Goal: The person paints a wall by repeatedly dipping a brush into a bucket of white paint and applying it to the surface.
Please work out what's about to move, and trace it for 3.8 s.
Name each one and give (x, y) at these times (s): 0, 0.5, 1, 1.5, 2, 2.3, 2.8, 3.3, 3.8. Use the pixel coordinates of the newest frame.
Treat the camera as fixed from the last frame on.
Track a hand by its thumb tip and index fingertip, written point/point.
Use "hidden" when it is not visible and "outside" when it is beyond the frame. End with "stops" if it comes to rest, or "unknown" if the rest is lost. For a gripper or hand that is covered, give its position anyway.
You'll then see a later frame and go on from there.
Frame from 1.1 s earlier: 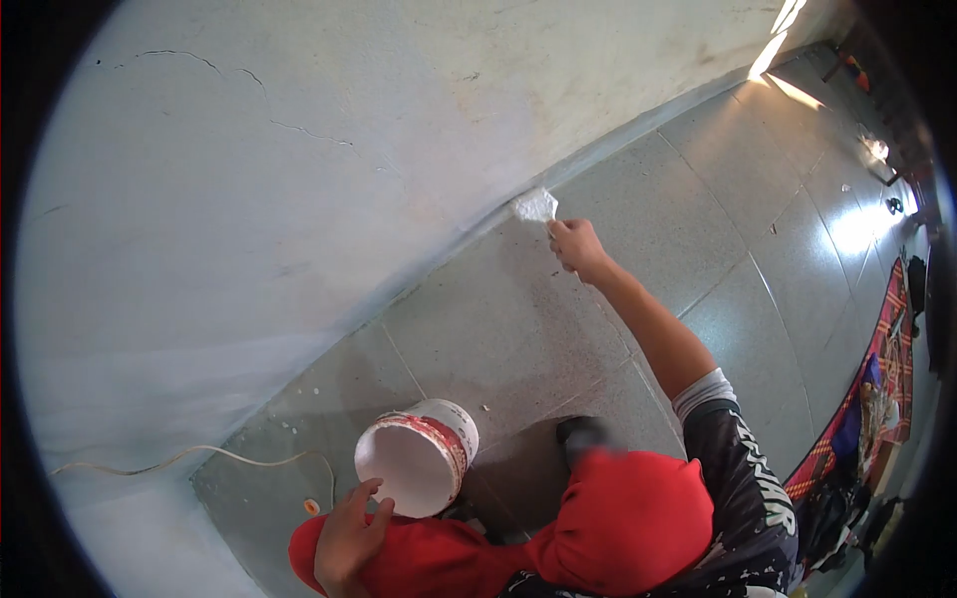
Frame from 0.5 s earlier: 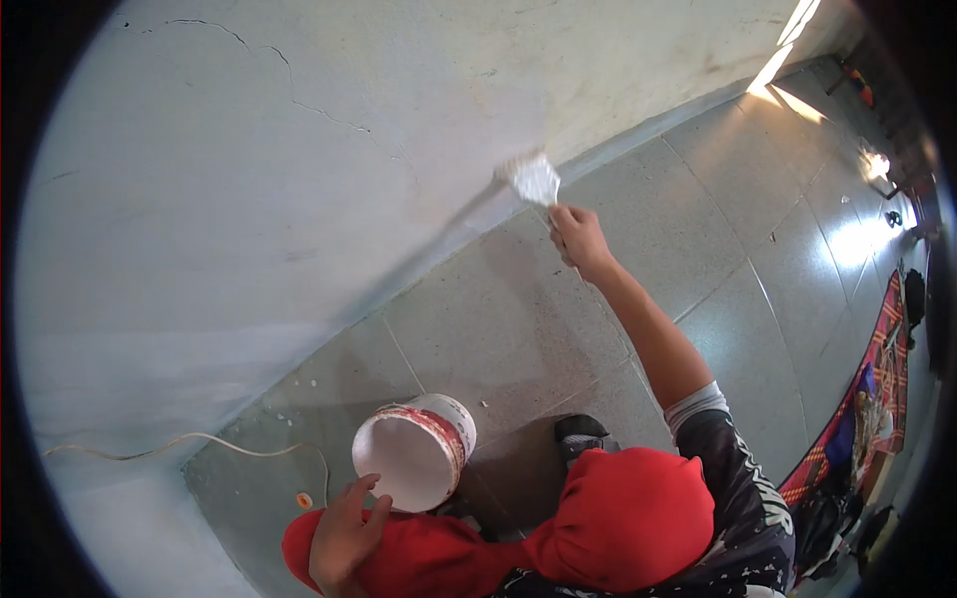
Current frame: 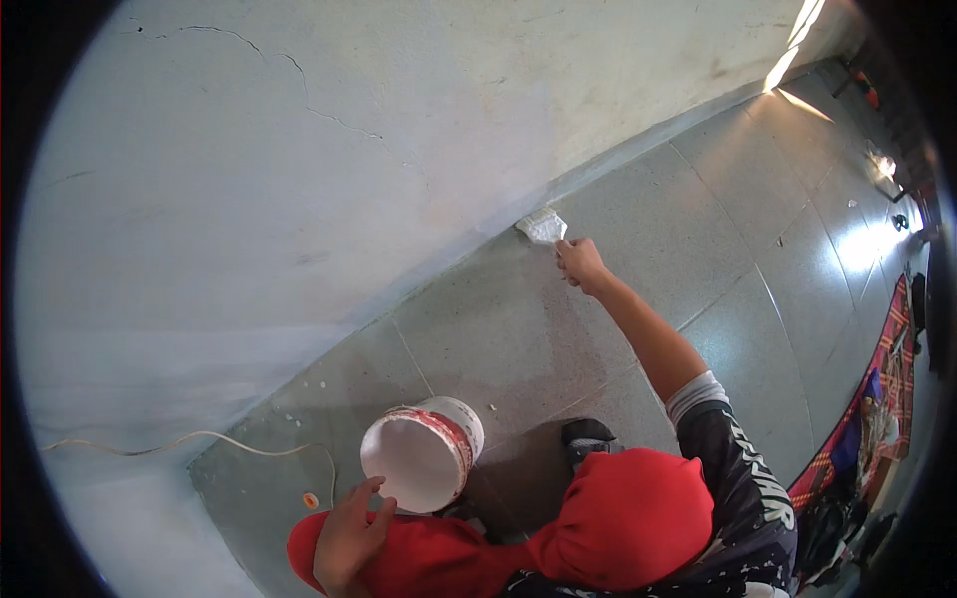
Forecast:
white paint brush: (547, 230) (549, 225) (558, 232) (544, 233) (547, 237) (544, 223) (535, 112) (529, 194) outside
left hand: (389, 501)/(380, 478) (392, 501)/(380, 479) (391, 506)/(378, 482) (390, 506)/(377, 482) (391, 505)/(378, 481) (389, 507)/(376, 483) (391, 512)/(377, 488) (387, 528)/(373, 502) (384, 549)/(373, 520)
right hand: (558, 238)/(559, 255) (559, 233)/(560, 248) (579, 246)/(587, 250) (554, 245)/(566, 244) (557, 249)/(569, 252) (554, 241)/(566, 242) (561, 132)/(575, 143) (546, 214)/(559, 219) (504, 18)/(534, 42)

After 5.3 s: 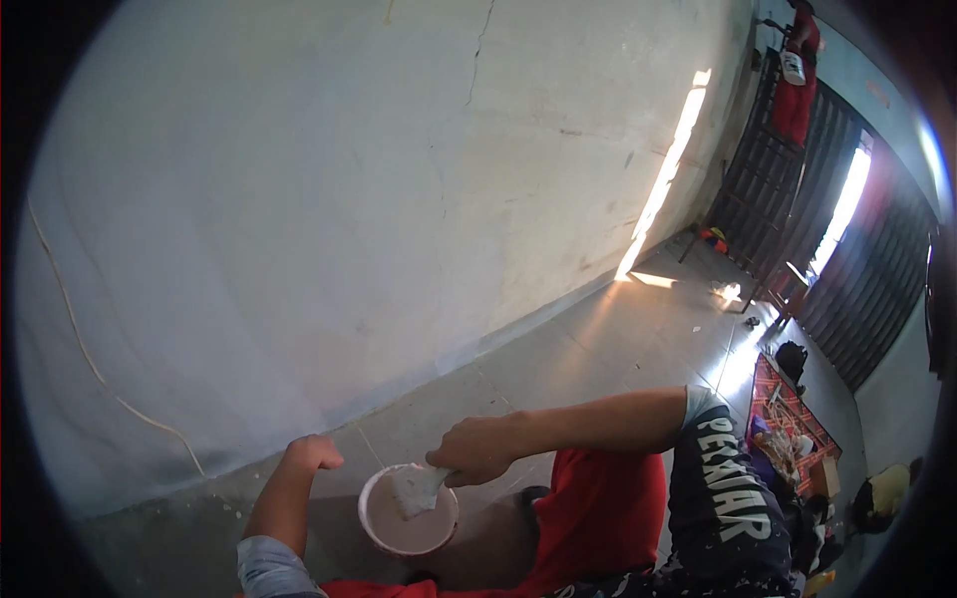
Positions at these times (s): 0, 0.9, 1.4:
white paint brush: (422, 486) (417, 498) (397, 520)
right hand: (456, 482)/(451, 460) (446, 491)/(447, 477) (422, 512)/(409, 509)

